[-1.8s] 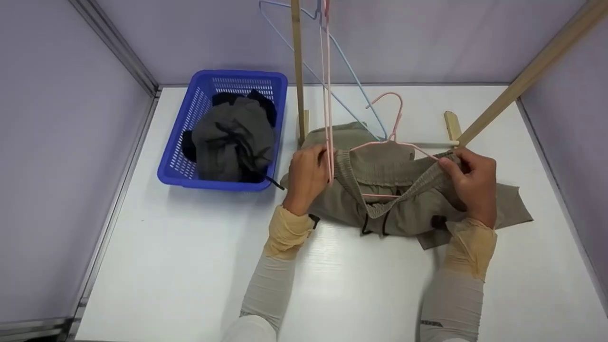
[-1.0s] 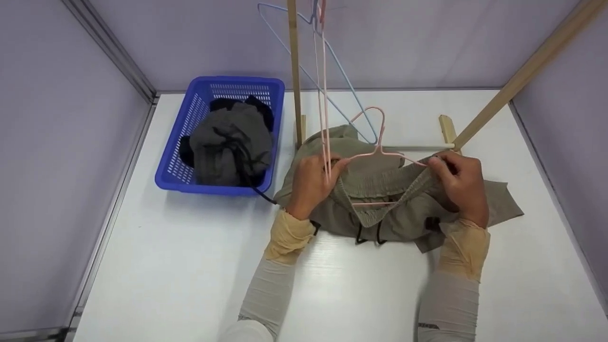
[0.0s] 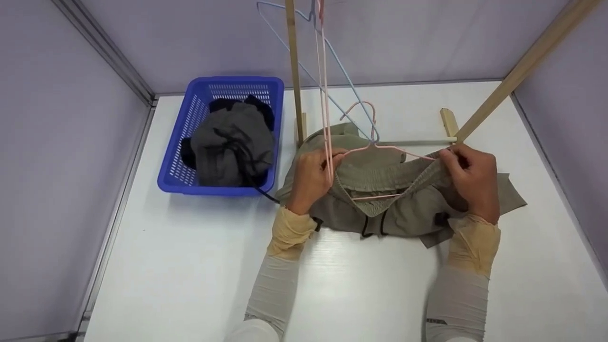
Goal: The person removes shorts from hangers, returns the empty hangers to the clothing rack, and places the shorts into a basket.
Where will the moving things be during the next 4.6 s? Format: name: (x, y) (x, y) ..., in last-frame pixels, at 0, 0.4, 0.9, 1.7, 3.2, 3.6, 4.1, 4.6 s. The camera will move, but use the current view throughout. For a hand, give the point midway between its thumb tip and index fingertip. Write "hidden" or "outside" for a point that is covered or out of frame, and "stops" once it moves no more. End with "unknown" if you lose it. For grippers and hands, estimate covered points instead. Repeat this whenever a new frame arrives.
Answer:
olive green shorts: (399, 204) (398, 202) (400, 196) (399, 194) (400, 190) (400, 189) (400, 195) (400, 200)
pink wire hanger: (376, 163) (371, 162) (371, 159) (368, 156) (370, 144) (371, 142) (371, 148) (372, 153)
left hand: (345, 153) (338, 156) (339, 160) (338, 159) (327, 151) stops
right hand: (442, 154) (448, 150) (459, 147) (470, 147) (493, 147) (474, 149) (450, 152) (440, 163)

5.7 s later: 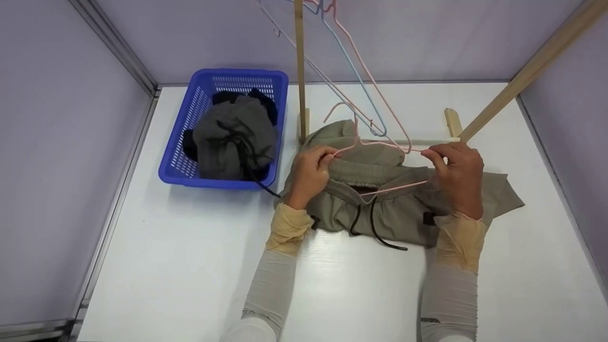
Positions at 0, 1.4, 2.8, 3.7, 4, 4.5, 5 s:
olive green shorts: (399, 201) (393, 200) (392, 196) (390, 194) stops
pink wire hanger: (369, 161) (397, 153) (428, 144) (447, 86) (451, 68) (437, 35) (389, 28)
left hand: (338, 153) (327, 153) (313, 145) stops
right hand: (424, 151) (464, 150) (500, 158) (512, 138) (505, 129) (488, 97) (458, 77)

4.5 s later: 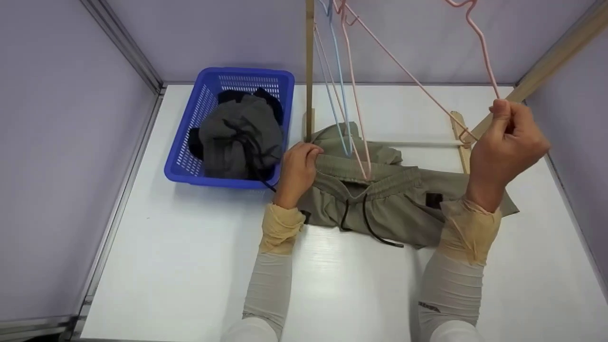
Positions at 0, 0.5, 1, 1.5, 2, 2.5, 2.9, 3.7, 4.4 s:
olive green shorts: (391, 197) (391, 196) (389, 195) (388, 195) (386, 196) (383, 194) (379, 196) (379, 196) (373, 200)
pink wire hanger: (447, 40) (397, 31) (367, 50) (365, 51) (366, 56) (364, 62) (365, 61) (362, 69) (362, 69)
left hand: (321, 149) (321, 149) (321, 149) (320, 149) (321, 150) (322, 150) (288, 138) (163, 158) (173, 157)
right hand: (496, 102) (466, 82) (440, 84) (438, 95) (440, 113) (446, 133) (419, 146) (346, 167) (348, 179)

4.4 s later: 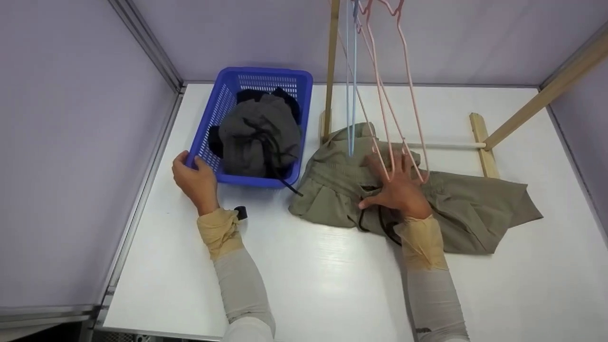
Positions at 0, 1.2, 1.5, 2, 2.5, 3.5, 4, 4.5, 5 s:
olive green shorts: (391, 201) (386, 197) (384, 194) (383, 194) (378, 191) (376, 176) (376, 184) (371, 182) (366, 184)
right hand: (365, 179) (366, 187) (368, 185) (370, 179) (373, 173) (389, 157) (386, 164) (377, 165) (372, 175)

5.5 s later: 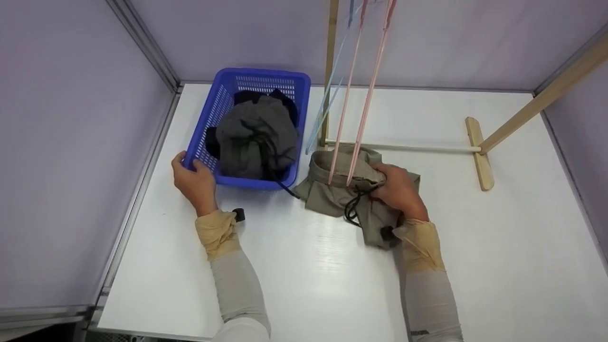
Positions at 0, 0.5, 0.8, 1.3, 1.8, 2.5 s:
olive green shorts: (361, 190) (364, 190) (360, 191) (341, 197) (300, 192) (272, 164)
right hand: (371, 180) (385, 173) (381, 173) (363, 177) (317, 165) (284, 137)

